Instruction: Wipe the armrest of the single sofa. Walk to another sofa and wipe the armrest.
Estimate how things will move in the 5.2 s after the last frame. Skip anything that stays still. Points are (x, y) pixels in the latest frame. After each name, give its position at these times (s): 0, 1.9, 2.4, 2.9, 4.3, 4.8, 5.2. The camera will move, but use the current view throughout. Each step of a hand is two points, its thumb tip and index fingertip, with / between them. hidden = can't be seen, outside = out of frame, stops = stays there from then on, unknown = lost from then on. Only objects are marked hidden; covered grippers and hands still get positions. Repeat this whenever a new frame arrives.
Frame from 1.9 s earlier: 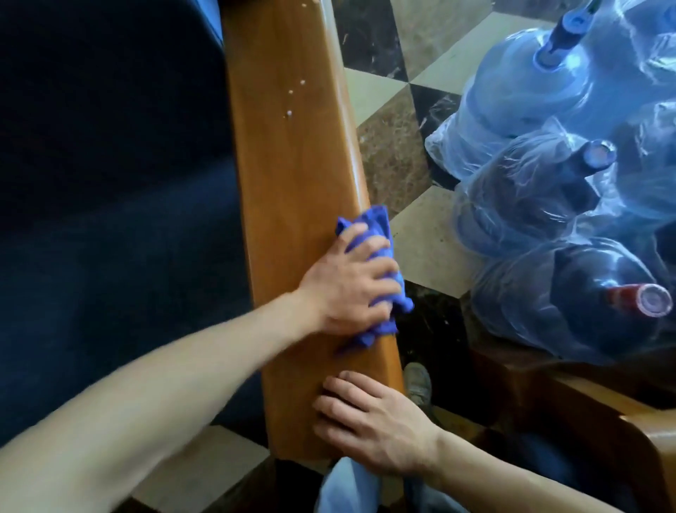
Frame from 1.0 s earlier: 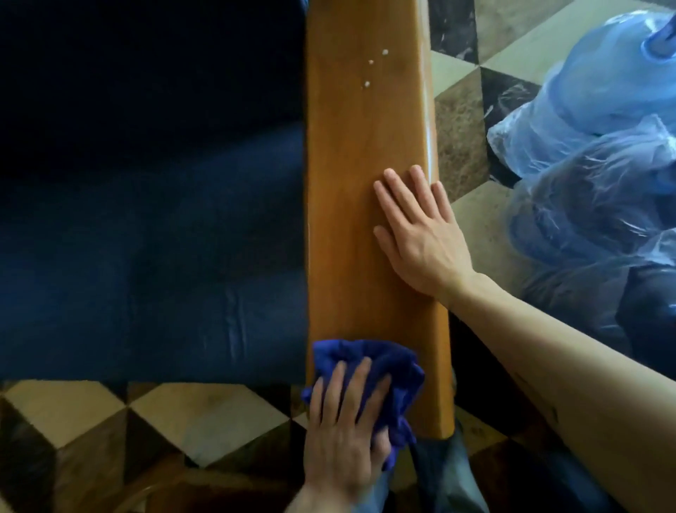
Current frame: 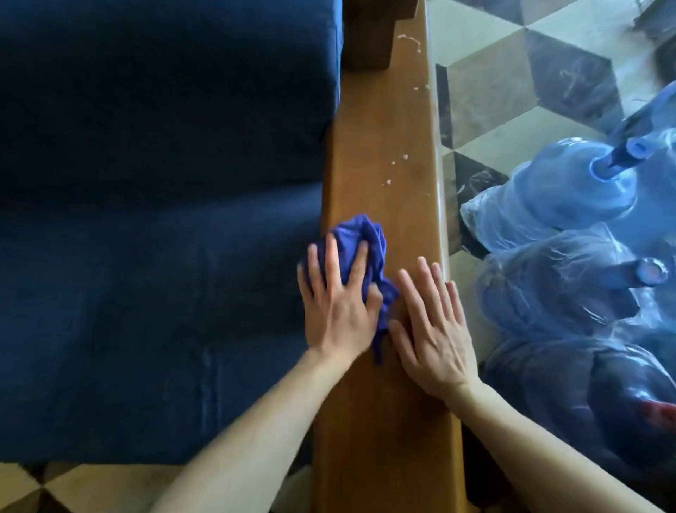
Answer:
blue cleaning cloth: (354, 264) (430, 58) (447, 152) (406, 479) hidden hidden hidden
left hand: (378, 264)/(369, 224) (427, 130)/(416, 128) (457, 219)/(452, 209) outside/(438, 503) unknown
right hand: (396, 318)/(404, 270) (380, 274)/(357, 253) (459, 205)/(449, 205) (428, 336)/(434, 302) unknown

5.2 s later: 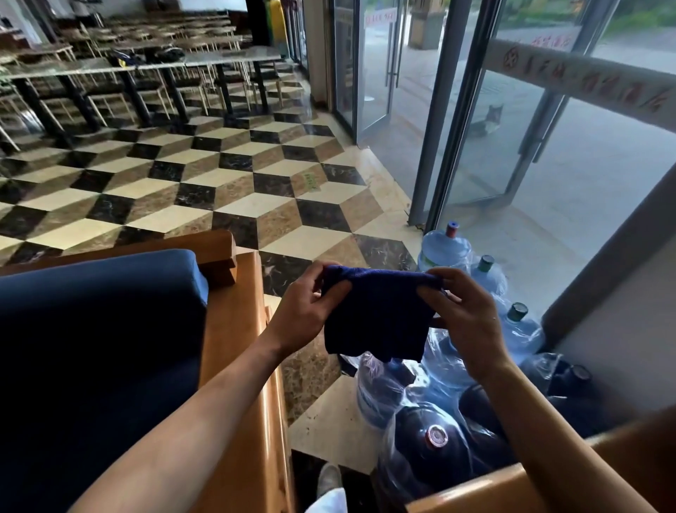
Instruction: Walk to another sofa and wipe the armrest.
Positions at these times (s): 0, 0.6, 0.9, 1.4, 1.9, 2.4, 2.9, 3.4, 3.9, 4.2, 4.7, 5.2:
blue cleaning cloth: (378, 313) (301, 211) (271, 188) (266, 161) (273, 132) (231, 117) (180, 117) (154, 124) (146, 127) (128, 131) (53, 143) outside
left hand: (345, 283)/(347, 272) (275, 193)/(274, 187) (249, 173)/(249, 170) (248, 149)/(247, 148) (255, 123)/(252, 119) (213, 111)/(209, 109) (165, 115)/(159, 112) (138, 120)/(129, 124) (130, 121)/(120, 126) (111, 127)/(101, 130) (32, 146)/(23, 142) outside
right hand: (419, 290)/(422, 278) (327, 196)/(326, 186) (296, 175)/(293, 165) (287, 146)/(283, 137) (288, 121)/(286, 115) (239, 107)/(238, 104) (184, 108)/(180, 103) (146, 113)/(141, 110) (137, 117)/(131, 113) (118, 122)/(113, 117) (49, 132)/(42, 127) outside

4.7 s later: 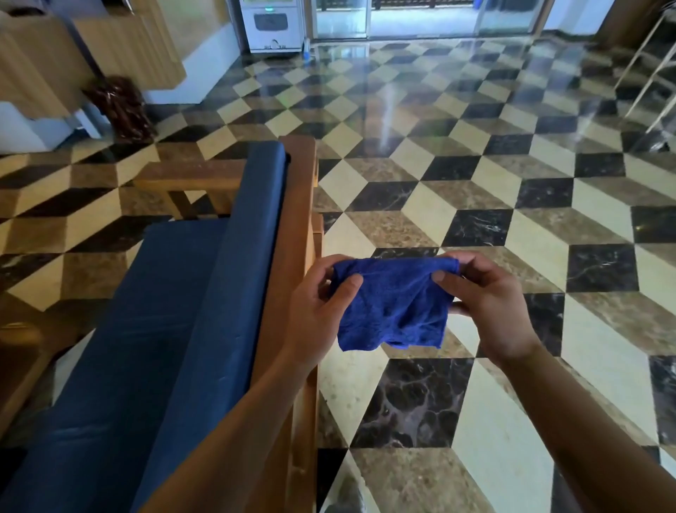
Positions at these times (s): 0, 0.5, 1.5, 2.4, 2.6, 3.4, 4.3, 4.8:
blue cleaning cloth: (393, 301) (382, 218) (360, 93) (367, 49) (362, 46) (282, 52) (261, 96) (268, 148)
left hand: (357, 278)/(354, 264) (353, 196)/(352, 187) (343, 82)/(342, 76) (352, 43)/(350, 37) (348, 41)/(346, 36) (271, 51)/(267, 49) (254, 102)/(249, 91) (259, 151)/(253, 154)
right hand: (437, 277)/(437, 265) (415, 195)/(413, 185) (380, 80)/(377, 71) (381, 39)/(378, 35) (374, 37)/(370, 31) (282, 43)/(278, 39) (255, 91)/(251, 89) (261, 146)/(259, 145)

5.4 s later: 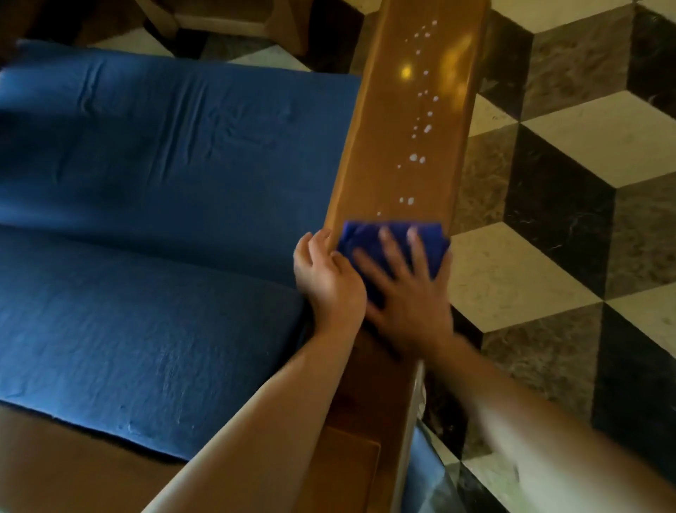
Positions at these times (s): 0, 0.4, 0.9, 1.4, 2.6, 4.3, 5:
blue cleaning cloth: (393, 259) (398, 274) (368, 236) (349, 238) (396, 160) (324, 224) (395, 92)
left hand: (326, 256)/(324, 233) (309, 250)/(297, 242) (291, 250)/(289, 247) (333, 251)/(321, 234) (369, 267)/(341, 243) (348, 263)/(329, 239) (401, 191)/(381, 156)
right hand: (357, 295)/(361, 248) (365, 342)/(365, 297) (330, 273)/(339, 225) (333, 281)/(318, 242) (388, 193)/(377, 153) (338, 231)/(331, 231) (386, 114)/(385, 90)

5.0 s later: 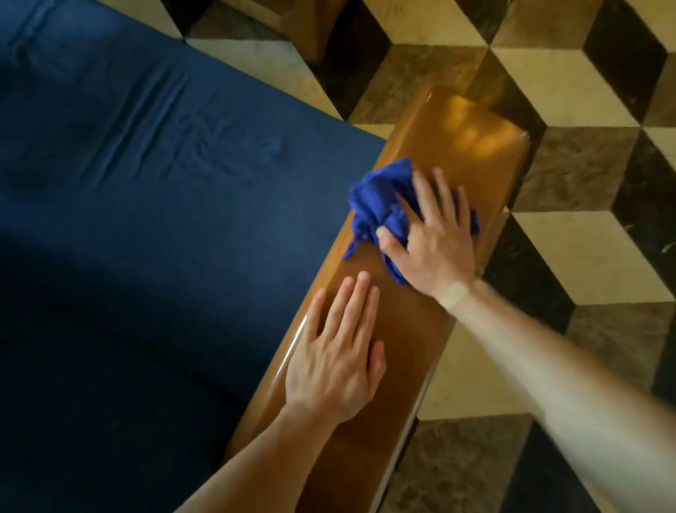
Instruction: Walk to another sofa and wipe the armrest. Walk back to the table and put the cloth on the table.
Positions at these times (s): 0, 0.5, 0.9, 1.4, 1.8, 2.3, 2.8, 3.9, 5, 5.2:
blue cleaning cloth: (399, 212) (482, 209) (372, 467) (518, 131) (422, 362) outside outside hidden hidden hidden
left hand: (375, 344)/(363, 291) (381, 328)/(371, 276) (378, 331)/(368, 277) (382, 331)/(371, 277) (380, 323)/(370, 271) (351, 459)/(342, 397) outside unknown
right hand: (382, 236)/(388, 200) (464, 249)/(474, 239) (385, 387)/(404, 379) (538, 122)/(529, 135) (424, 370)/(428, 357) outside outside unknown

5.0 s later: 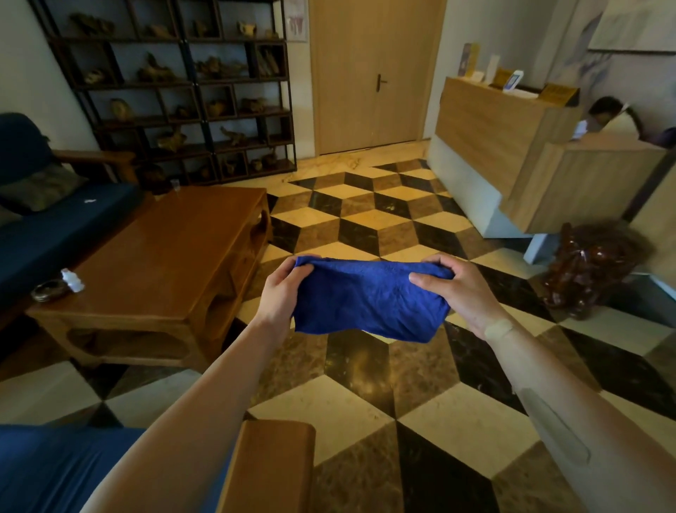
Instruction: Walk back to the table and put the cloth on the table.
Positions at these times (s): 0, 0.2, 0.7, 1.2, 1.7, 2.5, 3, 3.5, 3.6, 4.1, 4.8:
blue cleaning cloth: (369, 298) (370, 264) (396, 199) (381, 166) (360, 138) (363, 117) (331, 109) (296, 112) (289, 113) (271, 112) (251, 120)
left hand: (308, 265)/(318, 261) (313, 236)/(322, 231) (353, 182)/(362, 174) (346, 155)/(353, 149) (333, 128)/(339, 123) (341, 111)/(345, 108) (311, 106)/(313, 102) (276, 111)/(277, 108) (270, 112)/(271, 109) (253, 111)/(253, 109) (234, 120)/(233, 119)
right hand: (411, 276)/(414, 269) (404, 242)/(406, 237) (422, 182)/(422, 179) (400, 153)/(400, 153) (375, 125)/(376, 124) (373, 107)/(373, 107) (339, 101)/(339, 102) (299, 102)/(300, 102) (293, 103)/(294, 103) (274, 103)/(274, 104) (251, 110)/(251, 113)

